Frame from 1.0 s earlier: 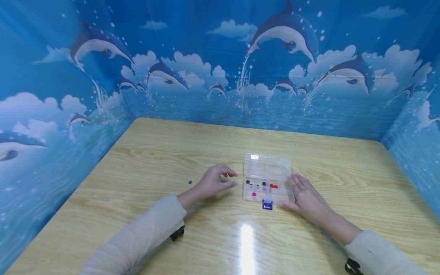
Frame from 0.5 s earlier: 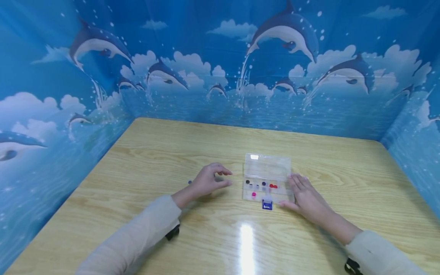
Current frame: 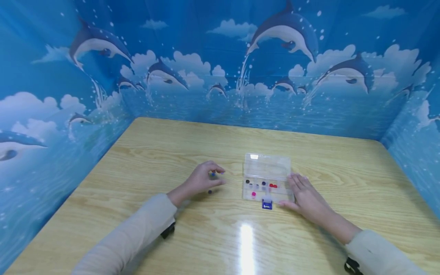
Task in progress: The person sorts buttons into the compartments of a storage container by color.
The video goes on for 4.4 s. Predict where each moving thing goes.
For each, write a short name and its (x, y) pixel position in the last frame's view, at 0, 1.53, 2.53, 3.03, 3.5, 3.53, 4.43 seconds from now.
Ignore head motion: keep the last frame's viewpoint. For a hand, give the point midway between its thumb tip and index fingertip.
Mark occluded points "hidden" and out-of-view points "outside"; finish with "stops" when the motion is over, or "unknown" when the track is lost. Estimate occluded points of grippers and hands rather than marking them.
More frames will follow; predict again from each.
left hand: (224, 178) (214, 176) stops

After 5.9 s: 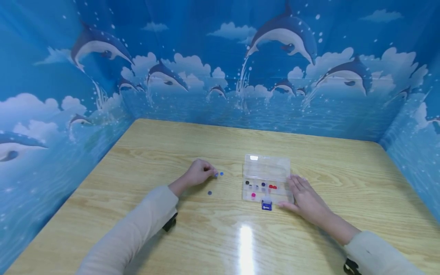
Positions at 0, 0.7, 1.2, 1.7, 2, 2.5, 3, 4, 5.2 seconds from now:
light blue button: (217, 175) (223, 177) (226, 177) (233, 178) (239, 180) (249, 180) (259, 182) (277, 190) (278, 197)
left hand: (216, 173) (223, 176) (225, 176) (233, 177) (239, 178) (249, 179) (260, 182) (277, 189) (282, 196)

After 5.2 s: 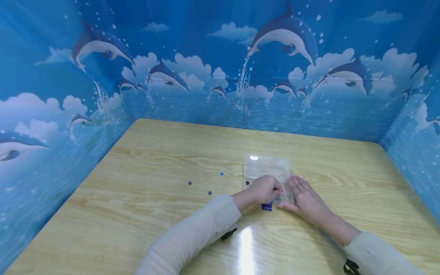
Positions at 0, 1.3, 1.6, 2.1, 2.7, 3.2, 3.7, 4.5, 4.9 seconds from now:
left hand: (282, 196) (266, 178) (260, 176) (254, 174) (242, 173) (236, 172) (226, 170) (223, 172) (222, 172)

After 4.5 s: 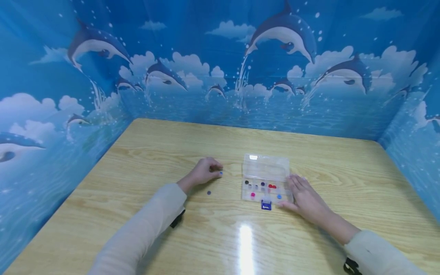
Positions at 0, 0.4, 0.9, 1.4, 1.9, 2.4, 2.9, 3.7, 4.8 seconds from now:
light blue button: (221, 173) (221, 173) (221, 173) (220, 173) (220, 172) (221, 173) (224, 173) (228, 173) (242, 178)
left hand: (222, 171) (221, 171) (221, 172) (221, 173) (220, 172) (222, 171) (223, 172) (227, 172) (241, 178)

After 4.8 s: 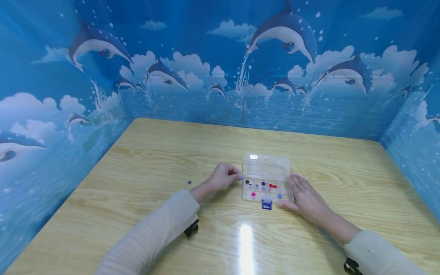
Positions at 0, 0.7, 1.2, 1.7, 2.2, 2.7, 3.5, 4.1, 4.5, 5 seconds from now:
light blue button: (243, 178) (251, 180) (258, 182) (266, 185) (274, 188) (278, 193) (277, 198) stops
left hand: (241, 178) (250, 181) (257, 182) (265, 183) (273, 188) (276, 192) (279, 197) (275, 184) (262, 178) (253, 178)

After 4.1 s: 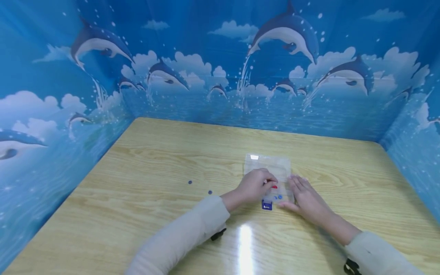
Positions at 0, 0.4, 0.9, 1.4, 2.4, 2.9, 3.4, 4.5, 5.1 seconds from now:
left hand: (276, 184) (263, 178) (254, 178) (246, 176) (231, 174) (223, 175) (218, 176) (211, 191) (211, 193)

